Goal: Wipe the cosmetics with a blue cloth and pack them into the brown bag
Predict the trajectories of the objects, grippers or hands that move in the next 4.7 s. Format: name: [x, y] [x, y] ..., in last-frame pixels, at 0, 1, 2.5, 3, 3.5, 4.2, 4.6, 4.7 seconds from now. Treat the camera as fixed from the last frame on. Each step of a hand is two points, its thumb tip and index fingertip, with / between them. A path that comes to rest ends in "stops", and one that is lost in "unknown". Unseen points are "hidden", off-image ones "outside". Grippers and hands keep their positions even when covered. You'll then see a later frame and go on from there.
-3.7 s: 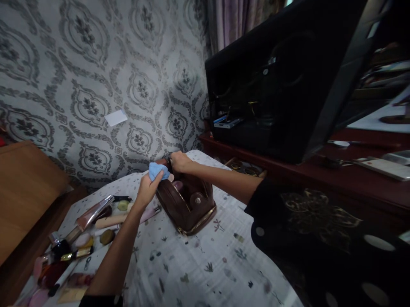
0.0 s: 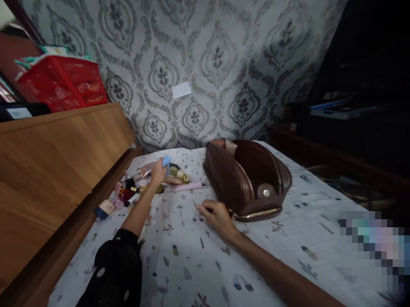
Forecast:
blue cloth: [167, 161] [168, 144] hidden [136, 176] [150, 184] [175, 199] [192, 215] [189, 217]
dark glass bottle with silver cap: [129, 182] [129, 182] hidden hidden hidden [186, 214] [200, 209] [198, 213]
slim black cosmetic tube: hidden [176, 155] [169, 174] stops
left hand: [166, 165]/[169, 160] [173, 145]/[171, 144] unknown
right hand: [195, 204]/[205, 218] [195, 205]/[206, 219] [192, 210]/[204, 222] [191, 210]/[204, 222] [192, 211]/[202, 222] [195, 214]/[192, 198] [206, 213]/[194, 200] [203, 216]/[194, 205]

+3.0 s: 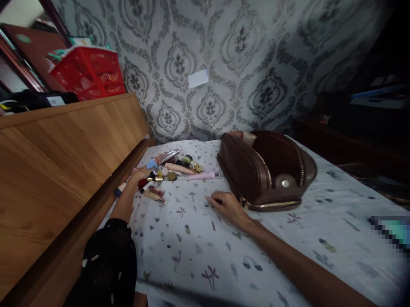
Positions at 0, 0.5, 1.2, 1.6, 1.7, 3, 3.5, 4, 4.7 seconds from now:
blue cloth: [152, 164] [165, 171] [189, 186] [206, 201] [202, 202] [191, 205] [205, 202] [197, 198] [205, 205]
dark glass bottle with silver cap: hidden hidden [200, 200] [214, 197] [212, 199] [205, 202] [215, 201] [209, 199] [213, 202]
right hand: [205, 196]/[217, 208] [206, 197]/[215, 209] [209, 201]/[206, 186] [219, 200]/[208, 188] [217, 203]/[207, 193] [213, 207]/[211, 200] [212, 202]/[211, 202] [211, 205]/[208, 196] [209, 203]/[214, 210]

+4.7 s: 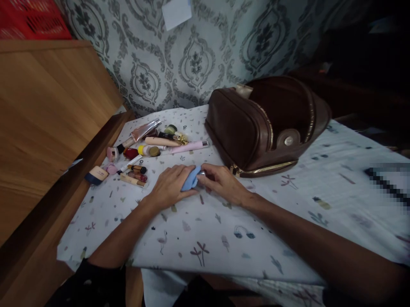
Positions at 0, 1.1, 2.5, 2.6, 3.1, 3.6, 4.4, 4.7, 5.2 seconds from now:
blue cloth: [191, 178] [185, 176] [177, 168] [174, 166] [175, 165] [175, 169] [178, 178] [179, 182] [184, 193]
dark glass bottle with silver cap: [200, 174] [195, 173] [188, 170] [187, 168] [190, 160] [190, 166] [194, 175] [195, 179] [194, 184]
left hand: [198, 188]/[194, 170] [193, 186]/[191, 168] [178, 156]/[190, 164] [173, 153]/[186, 161] [183, 158]/[181, 145] [184, 161]/[180, 150] [187, 177]/[195, 166] [191, 185]/[199, 170] [197, 179]/[195, 180]
right hand: [195, 176]/[201, 182] [196, 169]/[199, 171] [185, 189]/[185, 177] [186, 188]/[185, 176] [197, 167]/[196, 172] [191, 176]/[194, 179] [190, 190]/[191, 186] [191, 200]/[195, 195] [191, 208]/[196, 201]

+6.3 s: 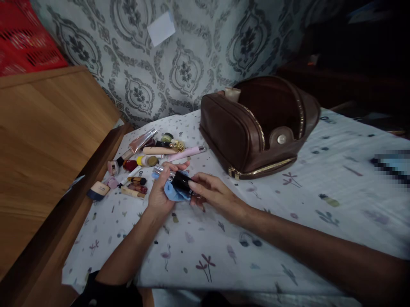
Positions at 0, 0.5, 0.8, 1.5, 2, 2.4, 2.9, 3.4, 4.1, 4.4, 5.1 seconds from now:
blue cloth: [173, 191] [172, 192] [172, 194] [175, 192] [184, 186] [179, 198] [186, 196] [198, 190] [232, 155] [229, 158] [231, 119]
dark glass bottle with silver cap: [179, 180] [180, 181] [182, 184] [177, 176] [194, 179] [192, 190] [198, 179] [209, 173] [298, 47] [252, 80] hidden
left hand: [171, 166]/[173, 173] [170, 167]/[174, 173] [167, 169]/[175, 170] [185, 178]/[190, 169] [203, 189]/[194, 184] [184, 175]/[189, 185] [203, 192]/[198, 188] [212, 188]/[207, 177] [255, 139]/[244, 138] [248, 146]/[240, 147] [251, 109]/[246, 114]
right hand: [187, 184]/[189, 187] [184, 189]/[189, 187] [187, 179]/[187, 196] [187, 179]/[185, 191] [193, 173]/[195, 173] [195, 174]/[201, 179] [196, 174]/[214, 176] [212, 175]/[217, 161] [326, 9]/outside [258, 72]/[258, 55] [232, 103]/[235, 100]

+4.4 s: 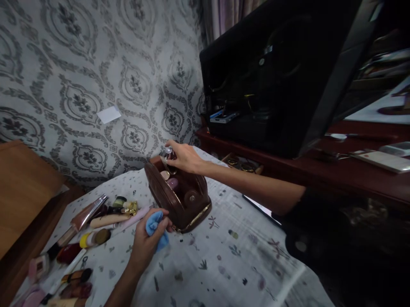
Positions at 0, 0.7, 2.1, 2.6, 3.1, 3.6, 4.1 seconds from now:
blue cloth: [157, 229] [151, 200] [151, 177] [158, 173] [167, 169] [148, 237] [145, 253]
left hand: [166, 217]/[166, 214] [160, 193]/[161, 193] [181, 179]/[179, 176] unknown
right hand: [167, 160]/[166, 149] [164, 169]/[167, 166] [169, 167]/[165, 159] [169, 167]/[163, 160] unknown

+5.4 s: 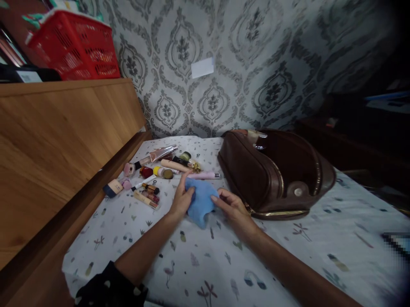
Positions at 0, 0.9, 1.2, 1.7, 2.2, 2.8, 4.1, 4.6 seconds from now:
blue cloth: [201, 200] [189, 189] [195, 196] [187, 167] [197, 180] [213, 200] [199, 199] [202, 199]
slim black cosmetic tube: [180, 161] [180, 161] [180, 161] hidden hidden [189, 186] [205, 199] [207, 199]
left hand: [196, 186]/[192, 170] [190, 177]/[190, 176] [200, 182]/[197, 187] [190, 167]/[189, 158] [197, 178]/[198, 171] [202, 200]/[213, 190] [203, 205]/[202, 196] [206, 207]/[203, 197]
right hand: [211, 197]/[215, 202] [211, 197]/[208, 196] [208, 205]/[204, 203] [211, 204]/[203, 201] [213, 198]/[208, 190] [211, 204]/[209, 198] [207, 199]/[208, 197] [210, 198]/[212, 203]

